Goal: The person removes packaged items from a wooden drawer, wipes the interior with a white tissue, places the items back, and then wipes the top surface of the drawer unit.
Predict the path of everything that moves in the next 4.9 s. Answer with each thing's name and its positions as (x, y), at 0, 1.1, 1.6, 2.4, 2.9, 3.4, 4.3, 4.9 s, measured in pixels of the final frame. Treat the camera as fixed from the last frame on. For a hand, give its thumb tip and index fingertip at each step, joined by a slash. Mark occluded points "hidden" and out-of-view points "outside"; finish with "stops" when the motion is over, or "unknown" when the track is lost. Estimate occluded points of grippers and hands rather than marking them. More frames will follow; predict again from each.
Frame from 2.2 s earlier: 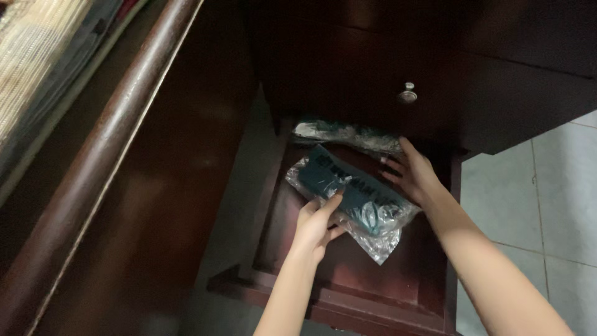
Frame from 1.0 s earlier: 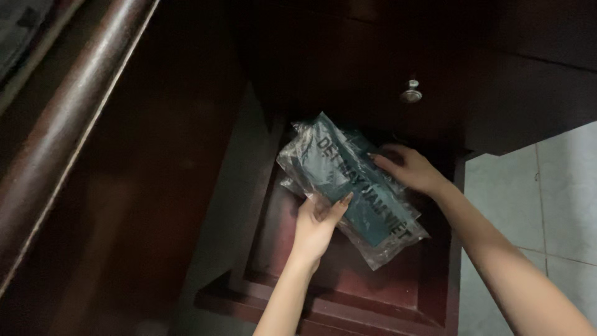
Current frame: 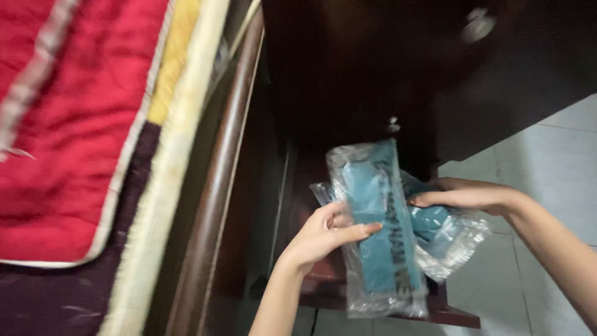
bunch of teal items in clear plastic packets: (392, 224) outside outside outside outside outside outside outside
right hand: (416, 200)/(425, 194) outside outside outside outside outside outside outside

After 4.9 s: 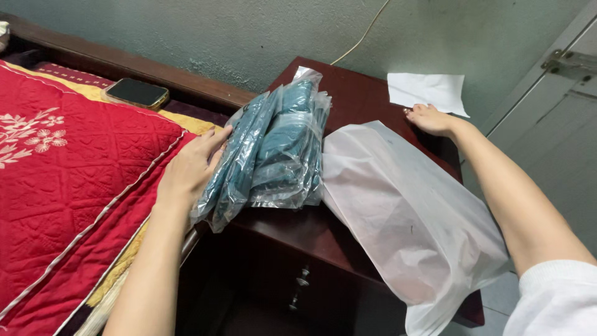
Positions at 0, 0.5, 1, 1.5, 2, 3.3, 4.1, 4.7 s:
bunch of teal items in clear plastic packets: (268, 147) (268, 148) (270, 144) (265, 145) (219, 181) stops
white tissue: (427, 92) (423, 95) (411, 91) (472, 150) outside outside outside outside
left hand: (222, 150)/(227, 126) (224, 149)/(228, 126) (221, 140)/(225, 121) (189, 124)/(199, 106) (145, 321)/(179, 301) outside outside outside
right hand: (405, 116)/(406, 118) (408, 108)/(408, 111) (414, 110)/(412, 115) (507, 204)/(499, 193) outside outside outside outside

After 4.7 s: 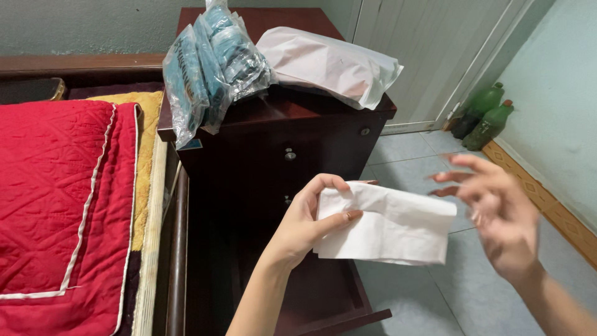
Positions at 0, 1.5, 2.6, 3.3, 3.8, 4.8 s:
white tissue: (387, 224) (317, 225) (280, 236) (288, 220) (286, 216) (273, 217)
left hand: (353, 217)/(347, 191) (289, 227)/(293, 218) (258, 248)/(247, 233) (255, 244)/(248, 233) (255, 244)/(249, 234) (252, 248)/(247, 237)
right hand: (465, 221)/(460, 169) (324, 213)/(314, 225) (292, 237)/(283, 226) (300, 223)/(283, 221) (296, 229)/(280, 216) (288, 226)/(267, 219)

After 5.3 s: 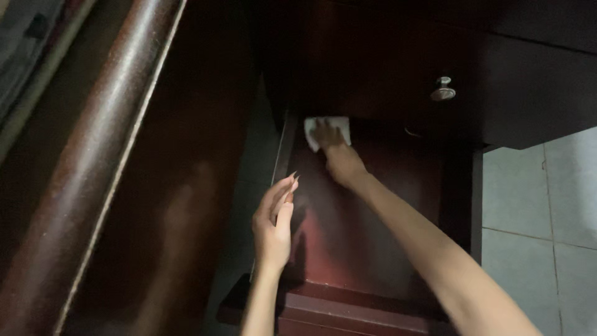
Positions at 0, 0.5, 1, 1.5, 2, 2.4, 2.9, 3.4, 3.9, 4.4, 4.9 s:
white tissue: (326, 132) (338, 121) (318, 177) (340, 157) (373, 130) (351, 194) (361, 183) (397, 147) (389, 152) (391, 205) (415, 163)
left hand: (287, 201)/(289, 181) (286, 200)/(285, 178) (287, 200)/(286, 179) (291, 202)/(289, 178) (294, 201)/(292, 177) (300, 203)/(295, 178) (300, 204)/(294, 180) (300, 203)/(296, 177) stops
right hand: (334, 157)/(314, 132) (339, 144)/(327, 121) (329, 197)/(308, 181) (351, 180)/(323, 156) (375, 158)/(362, 132) (368, 206)/(338, 191) (370, 211)/(349, 182) (396, 175)/(381, 142) (397, 176)/(378, 146) (398, 222)/(377, 194) (408, 185)/(401, 155)

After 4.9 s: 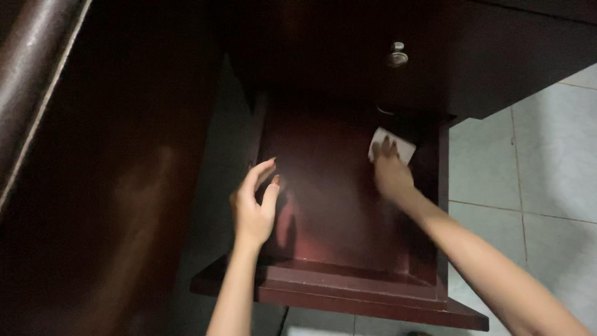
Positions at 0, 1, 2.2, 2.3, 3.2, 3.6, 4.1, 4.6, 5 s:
white tissue: (392, 147) (356, 213) (299, 152) (295, 165) (296, 194) (305, 158) (296, 214) (288, 202) (315, 154)
left hand: (276, 181)/(272, 161) (267, 178)/(265, 159) (258, 183)/(257, 165) (259, 182)/(258, 165) (258, 206)/(251, 176) stops
right hand: (386, 169)/(379, 141) (380, 224)/(341, 205) (287, 169)/(280, 149) (283, 186)/(277, 165) (298, 215)/(282, 202) (314, 181)/(290, 157) (306, 227)/(282, 222) (291, 224)/(272, 219) (329, 164)/(311, 141)

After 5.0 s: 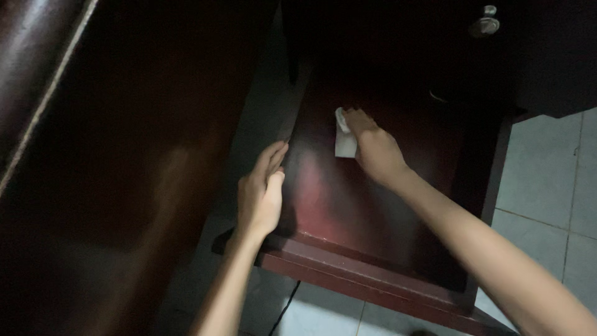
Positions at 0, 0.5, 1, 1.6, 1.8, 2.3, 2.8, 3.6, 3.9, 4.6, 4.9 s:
white tissue: (346, 134) (350, 153) (351, 154) (400, 117) (372, 159) (396, 107) (331, 211) (330, 202) (303, 194) (324, 206) (386, 222)
right hand: (360, 147)/(345, 120) (368, 170)/(352, 137) (365, 186)/(335, 157) (415, 151)/(396, 121) (392, 192)/(355, 162) (416, 131)/(393, 99) (361, 231)/(322, 214) (352, 216)/(320, 208) (307, 215)/(290, 211) (335, 227)/(311, 219) (407, 235)/(372, 235)

